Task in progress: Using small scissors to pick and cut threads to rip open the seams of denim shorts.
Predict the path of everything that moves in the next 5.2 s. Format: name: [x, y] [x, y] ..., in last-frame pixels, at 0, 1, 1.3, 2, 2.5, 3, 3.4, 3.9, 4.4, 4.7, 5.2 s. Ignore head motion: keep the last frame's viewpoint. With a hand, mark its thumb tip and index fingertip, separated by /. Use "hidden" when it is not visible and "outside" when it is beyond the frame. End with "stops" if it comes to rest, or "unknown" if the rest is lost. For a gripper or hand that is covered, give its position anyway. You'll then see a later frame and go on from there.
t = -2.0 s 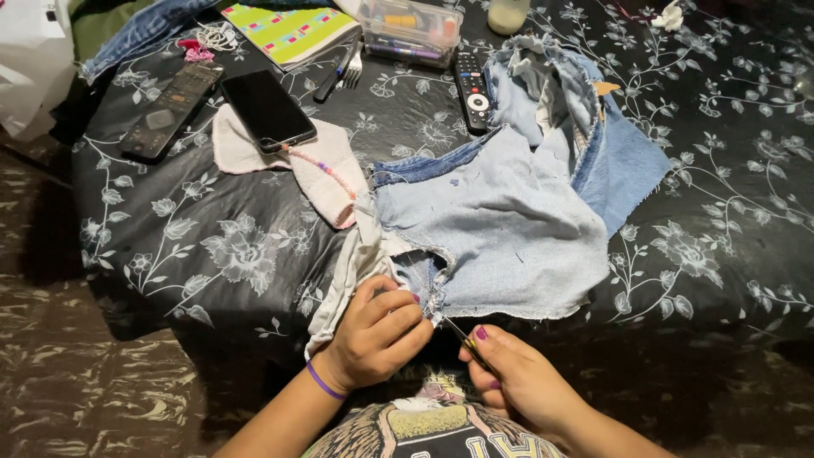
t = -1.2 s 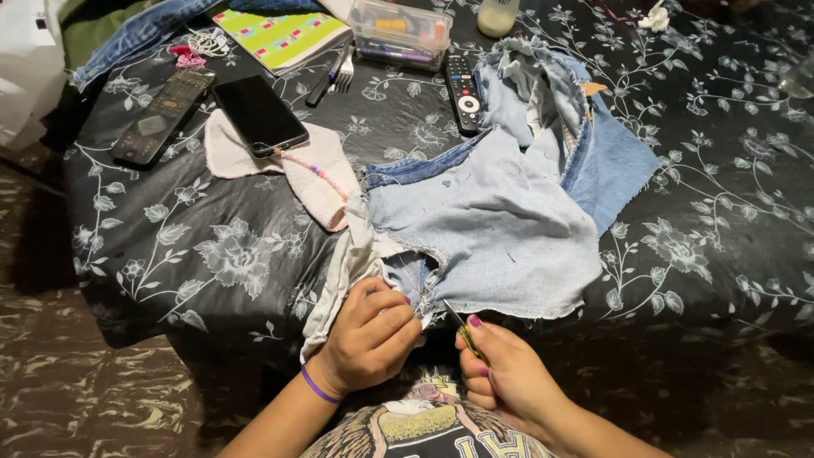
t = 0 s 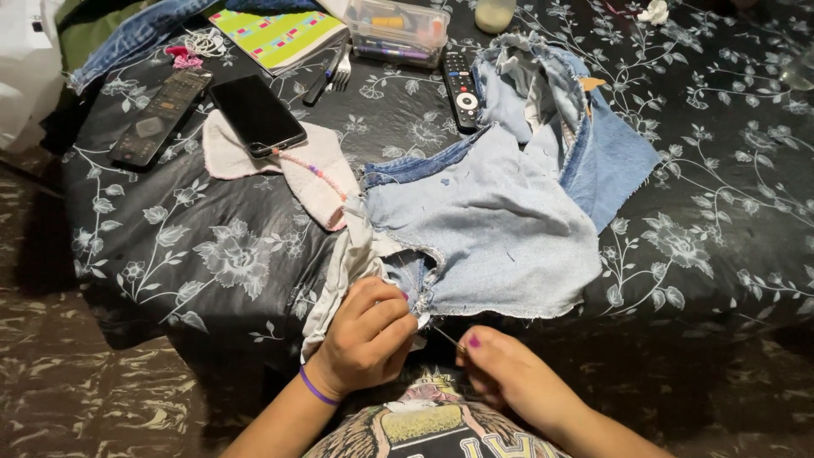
small yellow-handled thread scissors: [454, 342] [481, 345] [495, 309] [455, 344] [453, 342] [453, 343] [449, 338] [448, 338] [443, 337] [444, 343] [449, 335]
right hand: [468, 340]/[463, 363] [469, 299]/[491, 315] [456, 308]/[482, 309] [458, 328]/[455, 363] [455, 327]/[453, 361] [456, 330]/[454, 363] [450, 324]/[449, 357] [450, 327]/[450, 359] [445, 325]/[446, 359] [445, 323]/[444, 358] [460, 332]/[460, 365]

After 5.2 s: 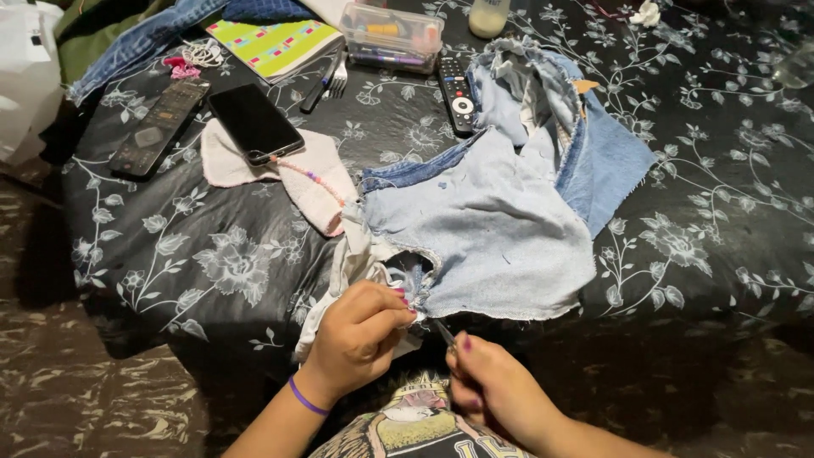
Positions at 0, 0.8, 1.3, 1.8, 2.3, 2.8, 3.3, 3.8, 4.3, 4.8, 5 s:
small yellow-handled thread scissors: [449, 338] [492, 290] [494, 287] [495, 300] [448, 333] [455, 337] [442, 330] [498, 324] [497, 278] [507, 262] [507, 277]
left hand: [404, 320]/[412, 318] [409, 315]/[413, 318] [407, 314]/[430, 310] [415, 319]/[424, 309] [415, 316]/[417, 312] [413, 321]/[415, 316] [411, 320]/[414, 318] [415, 322]/[418, 315] [423, 301]/[425, 299] [412, 274]/[417, 283] [406, 270]/[413, 277]
right hand: [460, 335]/[460, 368] [455, 281]/[484, 298] [457, 283]/[487, 296] [459, 303]/[484, 317] [455, 333]/[449, 362] [461, 318]/[449, 350] [446, 319]/[460, 347] [463, 326]/[483, 320] [457, 290]/[483, 292] [455, 275]/[488, 276] [444, 289]/[493, 284]

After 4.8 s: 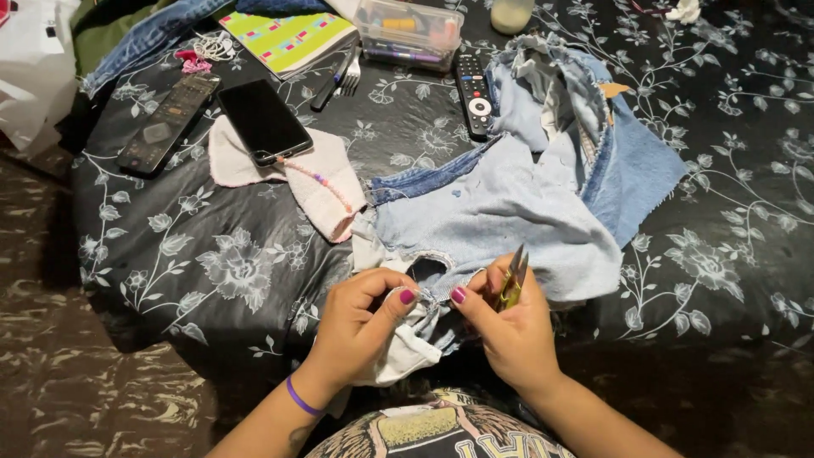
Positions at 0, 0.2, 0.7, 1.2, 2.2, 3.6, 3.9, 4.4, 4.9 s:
light blue denim shorts: [513, 211] [512, 209] [511, 207] [515, 207] [517, 204] [498, 201] [497, 205] [491, 204] [487, 200]
small yellow-handled thread scissors: [514, 281] [513, 298] [475, 285] [443, 234] [462, 205] [505, 264] [507, 263] [507, 276] [511, 272]
left hand: [412, 290]/[417, 298] [406, 285]/[414, 292] [409, 281]/[421, 291] [416, 305]/[399, 291] [423, 289]/[396, 303] [415, 273]/[415, 291] [415, 276]/[413, 298] [429, 270]/[413, 293] [416, 270]/[402, 296]
right hand: [459, 291]/[493, 294] [446, 306]/[497, 304] [419, 277]/[453, 284] [417, 266]/[424, 254] [418, 226]/[458, 224] [456, 268]/[488, 279] [457, 266]/[489, 276] [461, 267]/[487, 284] [455, 264]/[485, 282]

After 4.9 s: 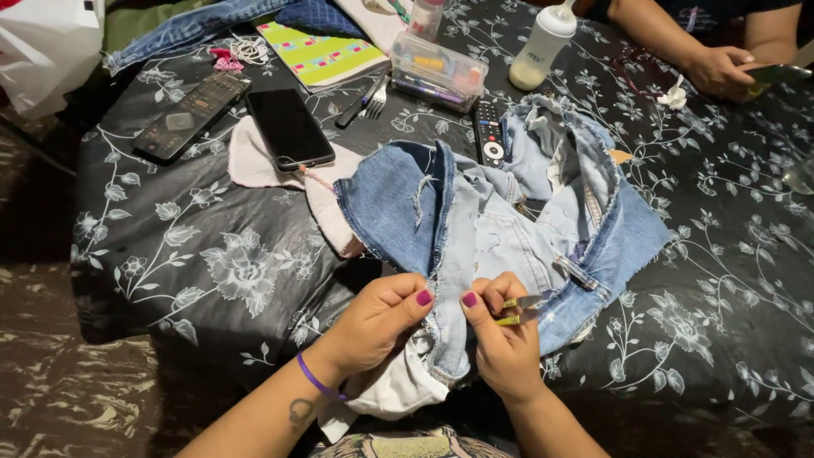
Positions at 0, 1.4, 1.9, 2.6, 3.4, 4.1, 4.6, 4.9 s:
small yellow-handled thread scissors: [521, 309] [460, 359] [453, 350] [462, 350] [532, 331] [518, 305] [518, 293] [514, 297]
left hand: [431, 295]/[412, 319] [440, 320]/[430, 339] [441, 319]/[432, 337] [434, 310]/[419, 333] [455, 329]/[425, 344] [430, 320]/[432, 330] [444, 301]/[436, 310] [446, 301]/[442, 312]
right hand: [469, 295]/[494, 316] [471, 362]/[454, 384] [464, 357]/[456, 380] [476, 348]/[455, 368] [473, 324]/[514, 338] [464, 316]/[500, 312] [466, 311]/[502, 305] [467, 307]/[502, 305]

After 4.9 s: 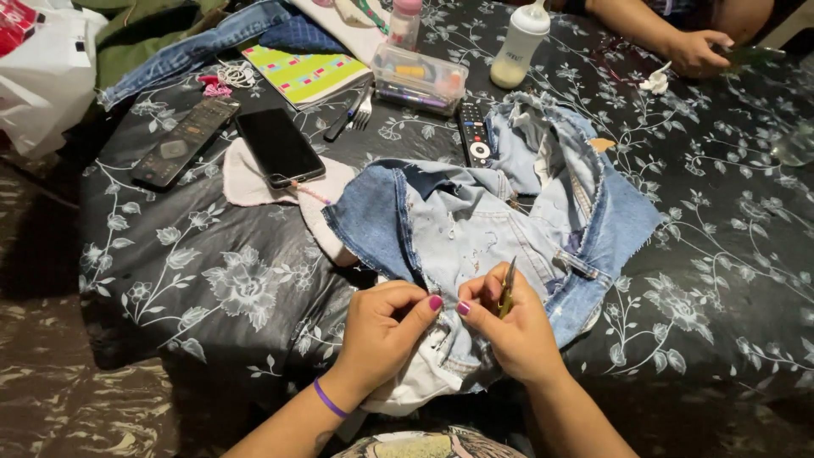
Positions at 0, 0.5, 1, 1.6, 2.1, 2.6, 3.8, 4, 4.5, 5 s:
small yellow-handled thread scissors: [506, 291] [482, 346] [482, 337] [475, 339] [476, 341] [479, 340] [475, 339] [471, 343] [485, 348] [477, 347]
left hand: [439, 300]/[437, 311] [449, 326]/[448, 298] [434, 329]/[448, 304] stops
right hand: [462, 305]/[495, 300] [495, 337]/[487, 345] [473, 342]/[479, 337] [471, 349]/[483, 337] [468, 350]/[473, 341] [472, 345]/[482, 339] [468, 346]/[481, 341] [463, 350]/[469, 342] [474, 352]/[483, 344] [470, 353]/[483, 349]

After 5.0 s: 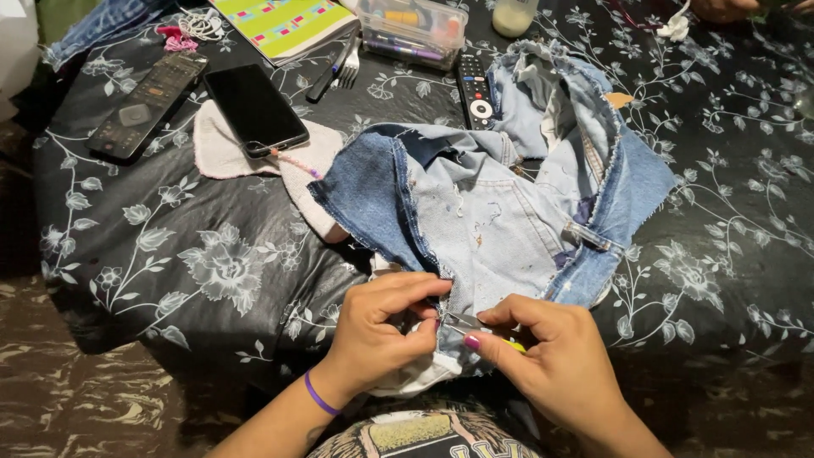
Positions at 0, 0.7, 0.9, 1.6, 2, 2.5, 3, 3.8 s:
right hand: [471, 337]/[485, 332] [470, 339]/[483, 331] [470, 336]/[483, 329] [465, 335]/[473, 326] [459, 343]/[462, 334] [464, 339]/[478, 331] [462, 344]/[473, 336] [457, 349]/[463, 344]

